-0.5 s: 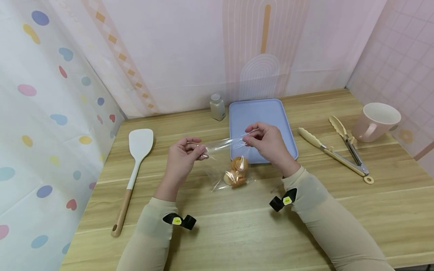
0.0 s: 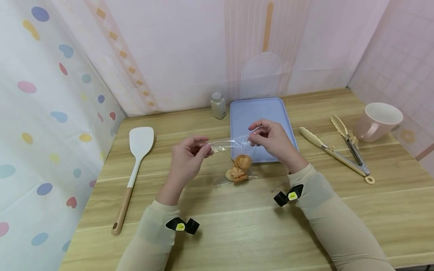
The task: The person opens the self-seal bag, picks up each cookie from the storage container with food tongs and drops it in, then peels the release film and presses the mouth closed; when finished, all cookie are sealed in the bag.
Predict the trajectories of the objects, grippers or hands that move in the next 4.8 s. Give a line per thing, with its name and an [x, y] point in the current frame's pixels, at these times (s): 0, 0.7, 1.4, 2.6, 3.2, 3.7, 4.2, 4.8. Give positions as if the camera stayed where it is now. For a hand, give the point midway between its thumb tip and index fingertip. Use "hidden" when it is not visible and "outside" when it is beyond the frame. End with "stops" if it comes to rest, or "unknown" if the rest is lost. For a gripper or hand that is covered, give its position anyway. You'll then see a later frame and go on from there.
clear self-seal bag with cookies: [232, 162] [236, 178] [237, 183] [232, 185] [229, 173] stops
left hand: [201, 143] [220, 156] [213, 152] [205, 157] [198, 148] [194, 146] stops
right hand: [239, 134] [219, 164] [222, 169] [240, 165] [231, 144] stops

